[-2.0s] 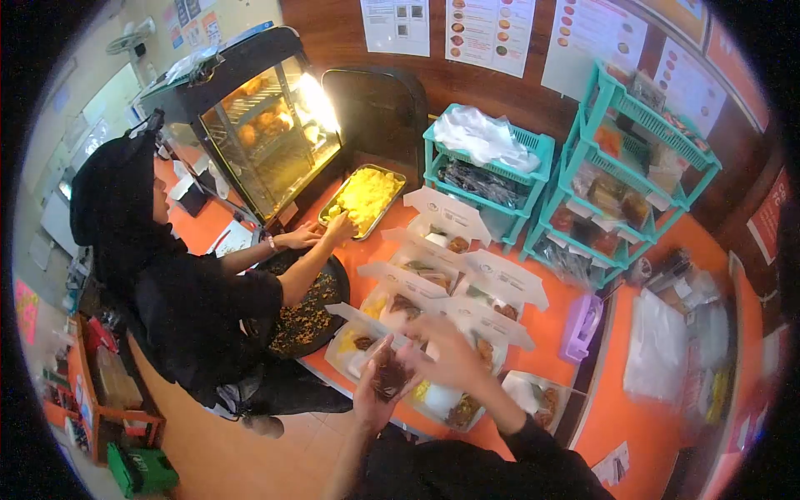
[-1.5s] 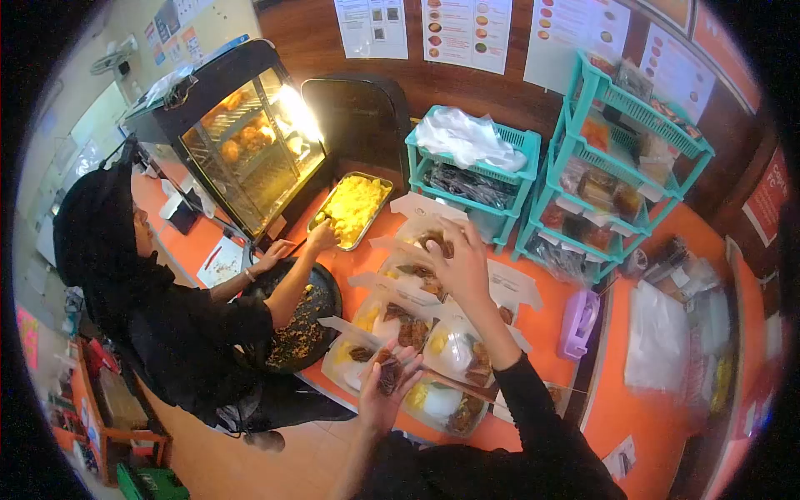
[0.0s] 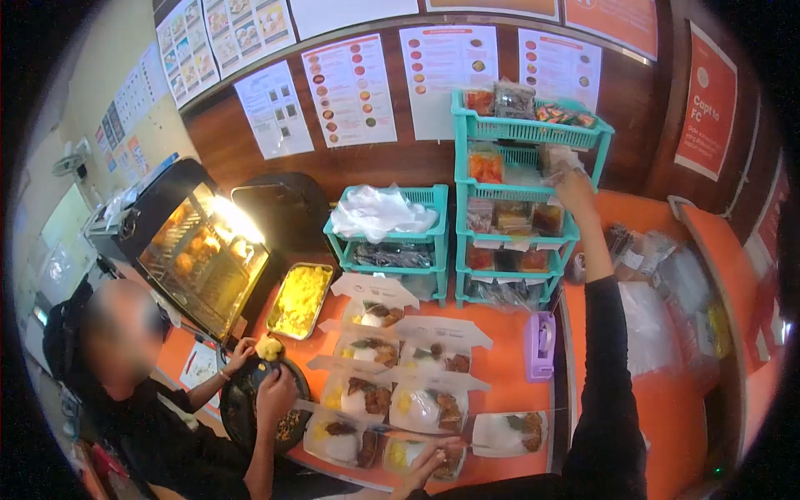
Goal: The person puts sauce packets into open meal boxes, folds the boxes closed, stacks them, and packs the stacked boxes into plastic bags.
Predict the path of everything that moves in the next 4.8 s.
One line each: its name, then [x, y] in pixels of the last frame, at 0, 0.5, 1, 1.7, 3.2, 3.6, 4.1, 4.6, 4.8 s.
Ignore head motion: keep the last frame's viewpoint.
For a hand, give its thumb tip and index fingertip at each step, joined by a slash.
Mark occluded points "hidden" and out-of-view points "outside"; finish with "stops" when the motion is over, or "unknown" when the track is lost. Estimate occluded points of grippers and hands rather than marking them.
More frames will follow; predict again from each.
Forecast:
orange Mang Katsu meal box: [510, 432] [510, 432] [510, 432] [510, 432] [510, 432] [505, 447] [513, 473] [508, 480] [510, 481]
clear plastic sauce packet: [561, 166] [536, 234] [444, 473] hidden hidden hidden hidden hidden hidden
left hand: [443, 449]/[449, 435] [453, 467]/[458, 438] [429, 466]/[447, 453] [402, 478]/[367, 463] outside/[477, 499] outside outside [477, 495]/[461, 481] outside/[478, 483]
right hand: [556, 184]/[557, 164] [552, 238]/[547, 225] [447, 468]/[444, 456] [421, 461]/[422, 444] [538, 417]/[545, 399] [538, 441]/[538, 436] [526, 499]/[543, 468] [527, 483]/[548, 479] [536, 486]/[540, 491]

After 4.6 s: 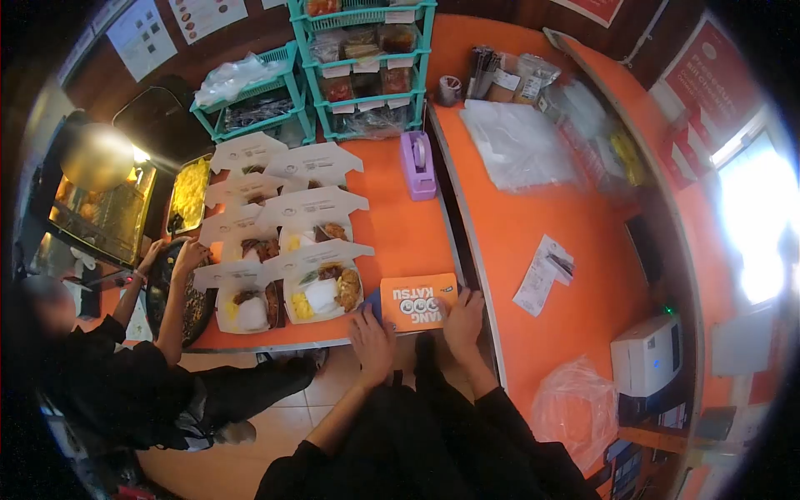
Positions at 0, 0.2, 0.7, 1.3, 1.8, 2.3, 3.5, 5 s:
orange Mang Katsu meal box: [419, 301] [422, 303] [431, 295] [432, 292] [431, 294] [430, 292] [425, 288] [397, 285]
left hand: [388, 322]/[364, 307] [408, 324]/[382, 305] [401, 298]/[390, 297] [392, 294]/[387, 283] [391, 299]/[385, 294] [394, 297]/[384, 286] [393, 301]/[382, 285] [435, 278]/[426, 268]
right hand: [441, 302]/[463, 294] [452, 304]/[461, 313] [459, 302]/[460, 316] [462, 304]/[465, 306] [463, 310]/[467, 307] [462, 306]/[466, 293] [459, 297]/[465, 290] [444, 253]/[443, 253]

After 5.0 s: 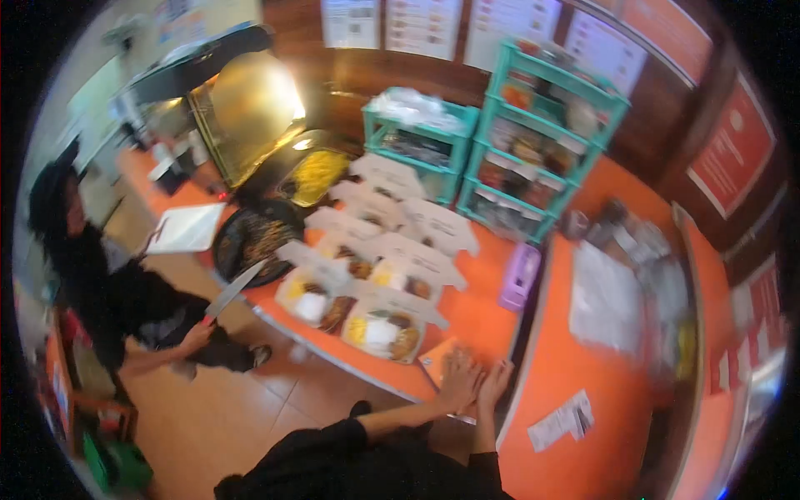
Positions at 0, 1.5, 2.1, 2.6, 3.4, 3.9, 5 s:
orange Mang Katsu meal box: [448, 365] [460, 377] outside outside outside stops
orange Mang Katsu meal box: [384, 331] [384, 331] [384, 331] [384, 331] [384, 331] [385, 329] [429, 357]
left hand: [480, 377]/[478, 366] [466, 401]/[487, 361] outside outside outside [394, 376]/[375, 358] [399, 351]/[389, 344]
right hand: [499, 362]/[498, 361] [476, 384]/[480, 398] outside outside outside [417, 308]/[424, 291] [447, 368]/[457, 378]

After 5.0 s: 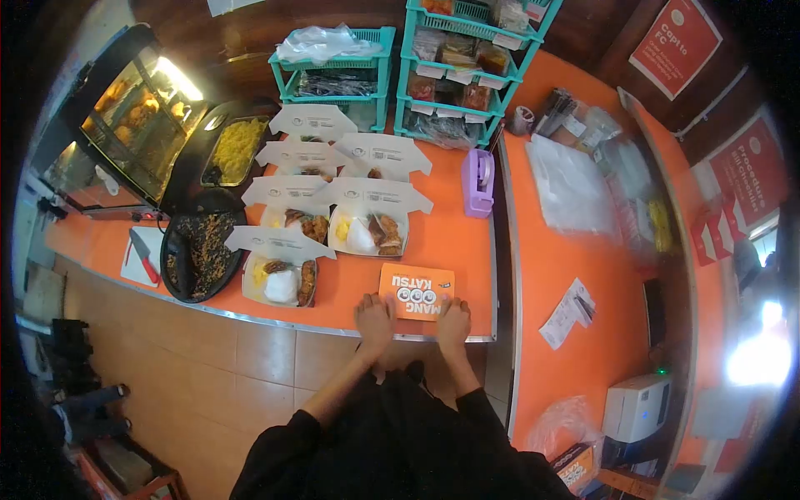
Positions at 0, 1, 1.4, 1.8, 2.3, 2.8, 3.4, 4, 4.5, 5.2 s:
orange Mang Katsu meal box: [416, 292] [414, 293] [420, 298] [427, 291] [431, 281] [486, 363] [565, 455] [572, 450] [570, 446] [569, 442]
left hand: [389, 299]/[375, 295] [389, 264]/[390, 264] [423, 274]/[414, 270] [466, 316]/[464, 311] [442, 309]/[438, 267] [462, 370]/[509, 343] [508, 438]/[536, 440] [536, 454]/[564, 423] [528, 447]/[551, 421] [290, 336]/[311, 325]
right hand: [441, 299]/[454, 305] [445, 271]/[446, 272] [488, 212]/[495, 207] [486, 206]/[484, 210] [452, 281]/[457, 285] [486, 405]/[518, 377] [558, 472]/[554, 483] [568, 473]/[575, 488] [581, 465]/[582, 478] [527, 304]/[545, 298]

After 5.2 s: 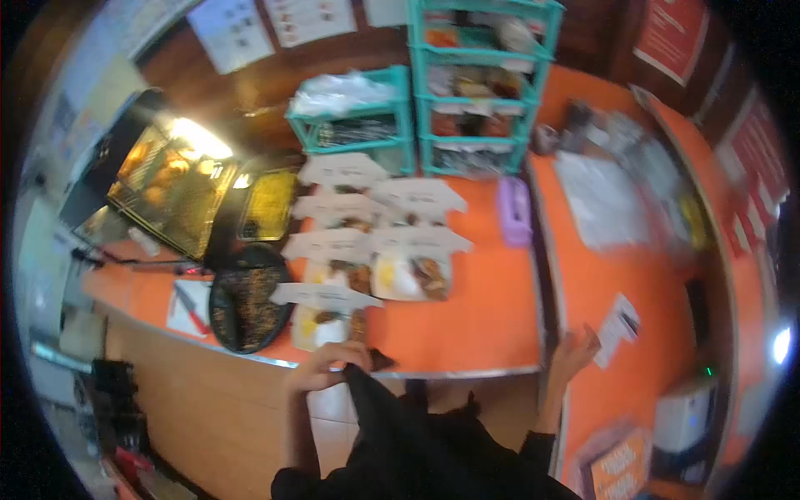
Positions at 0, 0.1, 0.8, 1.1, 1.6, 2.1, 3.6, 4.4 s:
orange Mang Katsu meal box: [328, 325] [328, 325] [328, 325] [328, 325] [327, 349] [353, 352] [345, 342] [356, 342]
left hand: [346, 392]/[365, 380] [289, 380]/[304, 367] [260, 286]/[267, 275] [370, 373]/[361, 388] [377, 394]/[351, 373] [340, 373]/[333, 377] [328, 389]/[305, 382] [326, 362]/[318, 351]
right hand: [572, 331]/[589, 323] [563, 315]/[579, 307] [528, 278]/[530, 273] [393, 318]/[399, 289] [351, 374]/[344, 331] [383, 345]/[396, 338] [388, 376]/[391, 361] [384, 341]/[392, 322]

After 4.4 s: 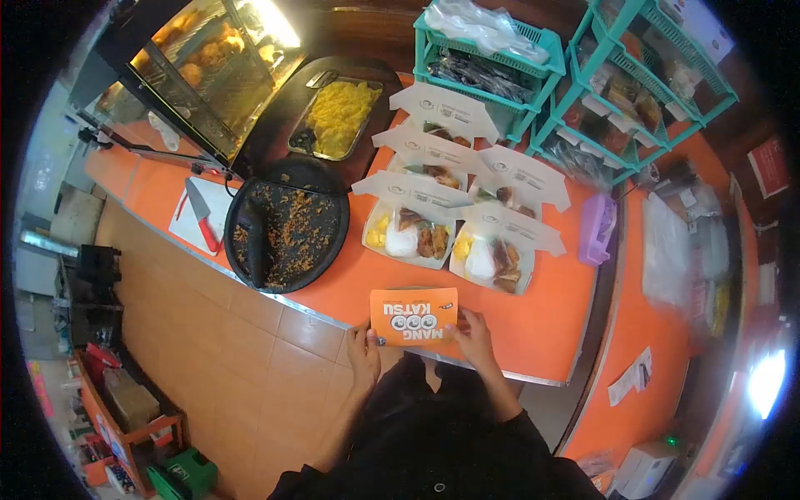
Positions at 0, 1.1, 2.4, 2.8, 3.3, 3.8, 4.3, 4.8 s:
orange Mang Katsu meal box: [414, 317] [459, 334] [573, 384] outside [590, 490] hidden hidden hidden
black mesh food cover: [326, 119] [326, 119] [326, 119] [326, 119] [326, 119] [326, 119] [323, 46] [304, 48]
serving spoon: [302, 140] [302, 140] [302, 140] [302, 140] [302, 140] [302, 140] [307, 133] [315, 111]
left hand: [374, 332]/[365, 314] [496, 356]/[491, 344] [574, 406]/[611, 378] outside [523, 395]/[532, 392] [279, 171]/[294, 178] [261, 51]/[281, 63] [273, 36]/[291, 49]
right hand: [447, 325]/[459, 305] [621, 254]/[628, 254] [578, 414]/[600, 393] outside [620, 487]/[620, 489] [404, 259]/[400, 257] [305, 134]/[312, 129] [308, 116]/[314, 110]

